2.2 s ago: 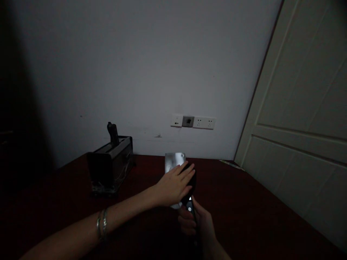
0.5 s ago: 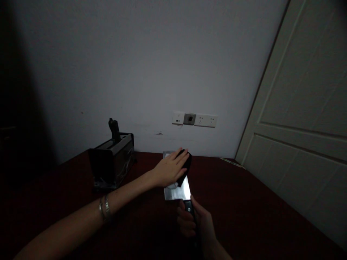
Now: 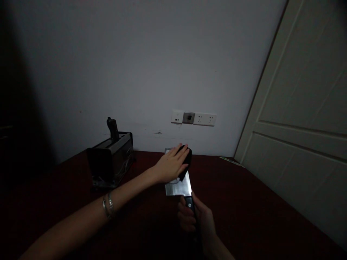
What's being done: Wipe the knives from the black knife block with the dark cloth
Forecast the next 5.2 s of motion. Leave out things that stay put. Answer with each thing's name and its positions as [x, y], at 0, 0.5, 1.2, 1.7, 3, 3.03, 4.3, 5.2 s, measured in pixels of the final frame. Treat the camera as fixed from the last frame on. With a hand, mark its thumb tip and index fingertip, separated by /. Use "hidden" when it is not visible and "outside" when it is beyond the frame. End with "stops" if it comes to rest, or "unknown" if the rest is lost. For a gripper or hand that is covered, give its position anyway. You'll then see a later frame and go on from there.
dark cloth with white underside: [184, 162] [181, 159] [189, 178] [189, 180] [185, 177] [183, 172] [186, 178] [174, 155]
left hand: [189, 168]/[191, 152] [187, 163]/[188, 149] [192, 182]/[196, 165] [191, 185]/[196, 168] [187, 183]/[194, 167] [185, 177]/[191, 162] [188, 185]/[194, 168] [178, 155]/[179, 145]
right hand: [191, 193]/[186, 205] [189, 194]/[184, 207] [190, 192]/[190, 210] [190, 192]/[191, 211] [191, 193]/[186, 204] [191, 194]/[186, 205] [188, 194]/[185, 209] [186, 198]/[182, 210]

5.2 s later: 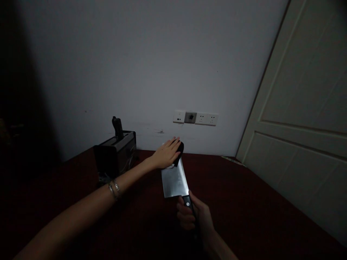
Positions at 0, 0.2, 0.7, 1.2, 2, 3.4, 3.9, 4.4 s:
steel cleaver with black handle: [176, 182] [180, 182] [181, 180] [181, 180] [176, 182] [183, 179] [182, 181] [177, 181]
dark cloth with white underside: [177, 153] [182, 166] [178, 163] [191, 178] [179, 153] [183, 176] [191, 177] [180, 157]
left hand: [180, 153]/[182, 143] [184, 169]/[188, 155] [180, 165]/[182, 151] [193, 188]/[199, 169] [184, 151]/[186, 141] [182, 184]/[189, 165] [194, 186]/[199, 167] [183, 159]/[187, 149]
right hand: [188, 192]/[184, 204] [191, 190]/[187, 200] [193, 189]/[189, 199] [194, 188]/[193, 204] [189, 191]/[186, 205] [195, 188]/[192, 198] [194, 188]/[189, 200] [189, 191]/[186, 203]

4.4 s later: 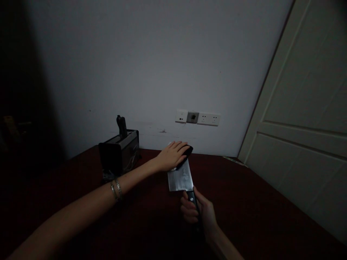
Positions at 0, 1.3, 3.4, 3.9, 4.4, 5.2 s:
steel cleaver with black handle: [181, 178] [186, 166] [168, 164] [165, 164] [163, 164] [172, 171]
dark cloth with white underside: [184, 155] [160, 193] [145, 192] [168, 179] [189, 167] [175, 147]
left hand: [186, 157]/[190, 147] [165, 175]/[166, 185] [158, 172]/[164, 190] [156, 171]/[160, 188] [157, 174]/[157, 189] [163, 179]/[163, 200]
right hand: [192, 187]/[189, 199] [184, 179]/[181, 181] unknown

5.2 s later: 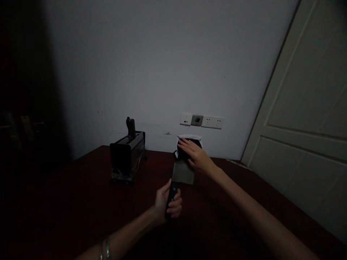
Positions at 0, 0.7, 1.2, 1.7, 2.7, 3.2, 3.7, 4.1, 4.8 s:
steel cleaver with black handle: [182, 171] [181, 174] [180, 171] [181, 170] [175, 163] [177, 164] [182, 170] [177, 163] [178, 163]
dark cloth with white underside: [188, 148] [186, 153] [185, 145] [186, 144] [186, 167] [188, 157] [193, 145] [183, 162] [178, 161]
left hand: [172, 179]/[174, 199] [173, 180]/[174, 199] [171, 179]/[173, 198] [171, 178]/[173, 197] [166, 173]/[168, 192] [168, 174]/[170, 193] [171, 178]/[172, 197] [168, 175]/[170, 193] [169, 176]/[170, 193]
right hand: [190, 157]/[177, 147] [182, 163]/[174, 154] [180, 153]/[174, 145] [181, 151]/[175, 144] [183, 175]/[174, 167] [185, 164]/[178, 157] [189, 150]/[183, 144] [180, 170]/[170, 164] [176, 167]/[166, 160]

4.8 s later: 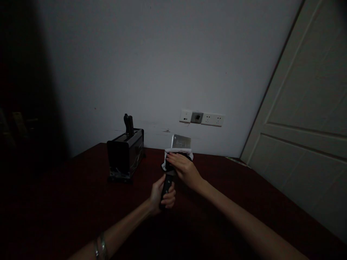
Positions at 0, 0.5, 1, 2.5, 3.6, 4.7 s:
steel cleaver with black handle: [177, 161] [180, 169] [173, 162] [180, 165] [178, 166] [183, 165]
dark cloth with white underside: [177, 160] [187, 152] [184, 164] [182, 169] [188, 165] [186, 161]
right hand: [175, 165]/[165, 159] [183, 157]/[176, 149] [179, 168]/[173, 160] [177, 173]/[168, 166] [180, 176]/[175, 171] [178, 178]/[176, 173]

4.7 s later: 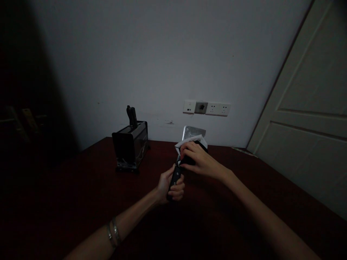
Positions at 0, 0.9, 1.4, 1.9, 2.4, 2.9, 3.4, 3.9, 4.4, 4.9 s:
steel cleaver with black handle: [187, 153] [184, 151] [176, 152] [179, 149] [180, 149] [180, 149] [181, 148] [181, 148] [173, 146] [176, 141]
dark cloth with white underside: [191, 149] [207, 144] [209, 147] [205, 149] [195, 154] [192, 154] [191, 154] [200, 155] [193, 182] [192, 182]
left hand: [177, 165]/[177, 184] [174, 164]/[182, 174] [182, 169]/[179, 173] [183, 170]/[180, 171] [184, 173]/[183, 176] [184, 174]/[183, 175] [185, 175]/[184, 174] [183, 171]/[182, 173] [180, 166]/[180, 169] [182, 159]/[183, 163]
right hand: [182, 165]/[181, 161] [211, 136]/[212, 136] [215, 137]/[216, 138] [207, 140]/[209, 140] [187, 160]/[186, 158] [185, 165]/[185, 163] [185, 165]/[185, 163] [198, 157]/[201, 157] [189, 187]/[186, 183] [191, 172]/[189, 177]

